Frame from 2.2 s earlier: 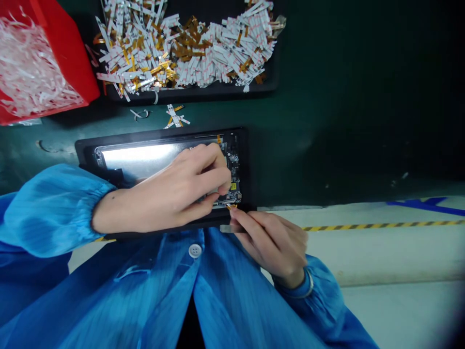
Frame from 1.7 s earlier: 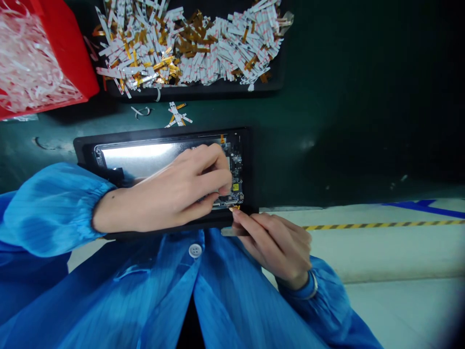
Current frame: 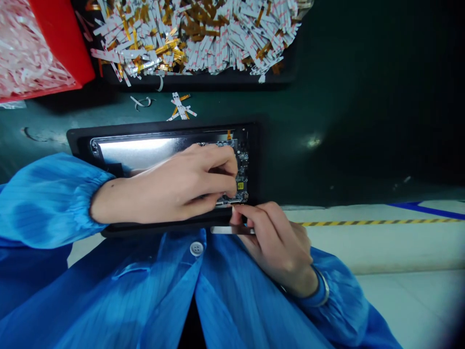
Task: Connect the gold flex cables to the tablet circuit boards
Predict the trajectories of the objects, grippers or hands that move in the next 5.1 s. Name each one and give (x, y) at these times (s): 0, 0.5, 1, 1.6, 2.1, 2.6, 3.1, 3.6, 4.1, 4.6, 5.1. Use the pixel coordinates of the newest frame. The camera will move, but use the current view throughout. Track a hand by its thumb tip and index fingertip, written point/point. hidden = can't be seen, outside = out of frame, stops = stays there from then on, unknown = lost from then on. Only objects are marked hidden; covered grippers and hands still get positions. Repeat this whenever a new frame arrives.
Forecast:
metal tweezers: (234, 230) (242, 228) (243, 228) (246, 222) (243, 228) (237, 229) (241, 227) (351, 170) (283, 231) (258, 229) (238, 227)
left hand: (221, 192)/(228, 203) (214, 198)/(228, 207) (214, 196)/(228, 206) (215, 194)/(227, 206) (214, 193)/(227, 205) (215, 193)/(223, 206) (226, 207)/(222, 209) (210, 193)/(226, 179) (248, 202)/(236, 204) (247, 203)/(234, 201) (206, 184)/(208, 175)
right hand: (239, 212)/(237, 210) (240, 211)/(237, 213) (243, 212)/(236, 212) (239, 210)/(237, 210) (240, 213)/(236, 211) (240, 218)/(234, 208) (240, 214)/(235, 209) (315, 174)/(314, 162) (251, 219)/(242, 212) (255, 218)/(248, 222) (246, 215)/(238, 214)

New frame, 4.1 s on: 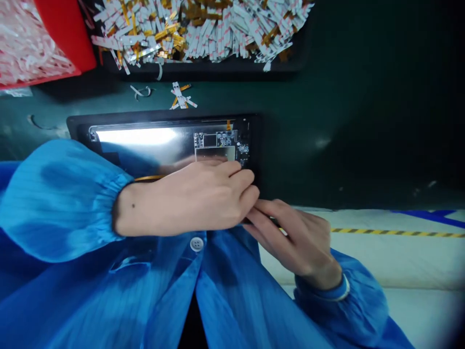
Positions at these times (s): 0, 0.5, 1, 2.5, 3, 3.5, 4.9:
tablet in black tray: hidden hidden hidden hidden hidden (175, 179) (177, 189)
metal tweezers: (280, 229) (254, 225) (233, 223) hidden hidden hidden hidden
left hand: (243, 196)/(232, 199) (243, 197)/(231, 196) (200, 175)/(203, 167) unknown
right hand: (247, 215)/(238, 208) (250, 214)/(244, 218) (242, 211)/(235, 209) unknown

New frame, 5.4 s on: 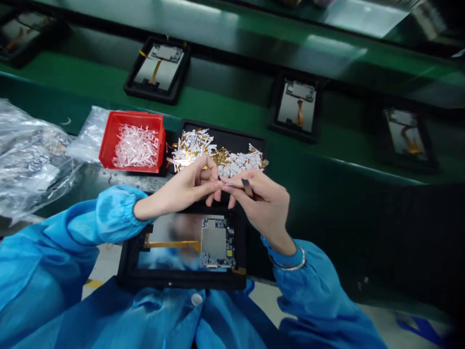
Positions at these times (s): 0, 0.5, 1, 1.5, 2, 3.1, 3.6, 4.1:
metal tweezers: (247, 187) (248, 219) (245, 219) (243, 214) (273, 200) (254, 196) (256, 197) (263, 275)
small gold flex cable strip: (225, 182) (231, 219) (213, 213) (216, 213) (223, 213) (225, 215) (225, 215) hidden
right hand: (226, 188)/(221, 186) (232, 217)/(229, 219) (231, 219)/(221, 216) (224, 213)/(225, 214) (263, 198)/(250, 207) (234, 205)/(251, 197) (234, 207)/(249, 200) (247, 274)/(251, 269)

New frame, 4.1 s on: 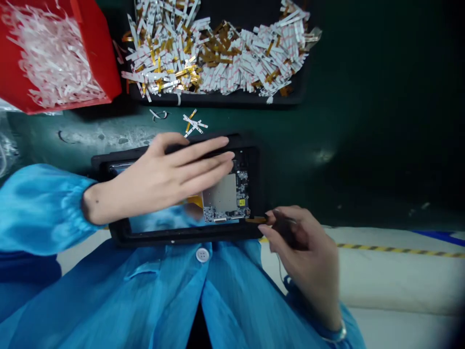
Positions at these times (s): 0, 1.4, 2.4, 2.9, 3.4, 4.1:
metal tweezers: (285, 223) (249, 257) (237, 245) (235, 242) (233, 239) (238, 237)
left hand: (202, 178)/(231, 166) (247, 210)/(236, 210) (217, 223)/(226, 217) (222, 230)/(228, 229) (220, 227)/(228, 228) (217, 231)/(218, 226)
right hand: (261, 224)/(268, 218) (250, 240)/(242, 235) (243, 239)/(238, 233) (243, 239)/(237, 232) (244, 237)/(237, 229) (244, 230)/(241, 232)

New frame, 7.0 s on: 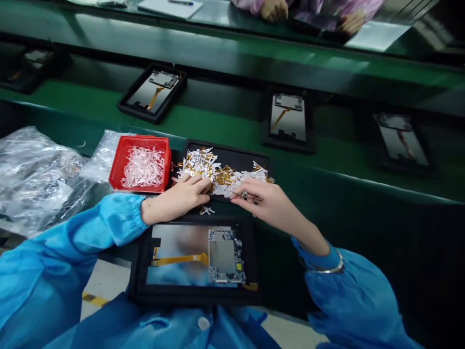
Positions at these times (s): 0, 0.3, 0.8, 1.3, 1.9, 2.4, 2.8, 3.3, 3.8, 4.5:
metal tweezers: (249, 197) (263, 210) (257, 226) (256, 230) (250, 222) (256, 214) (262, 207) stops
small gold flex cable strip: (232, 198) (237, 206) (231, 216) (233, 225) (220, 224) (227, 223) (232, 226) stops
left hand: (204, 199)/(205, 203) (202, 192)/(209, 201) (235, 214)/(228, 218) (177, 197)/(182, 182) (208, 223)/(213, 220) (215, 227)/(221, 221) (220, 229)/(231, 228) (222, 236)/(233, 230) (217, 242)/(230, 233) (216, 242)/(230, 232)
right hand: (233, 198)/(233, 202) (241, 208)/(240, 210) (231, 223)/(233, 226) (239, 227)/(232, 224) (236, 224)/(227, 224) (247, 228)/(232, 220) (249, 208)/(253, 212) (245, 213)/(260, 206) stops

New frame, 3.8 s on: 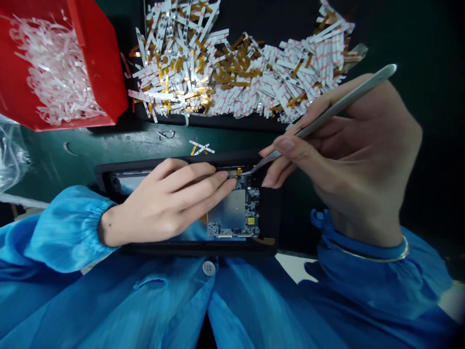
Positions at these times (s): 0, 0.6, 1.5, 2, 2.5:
metal tweezers: (320, 120) (323, 119) (299, 233) (292, 267) (290, 274)
left hand: (211, 199)/(233, 183) (210, 198)/(234, 181) (206, 195)/(239, 184) (215, 183)/(223, 170) (233, 179)/(235, 165)

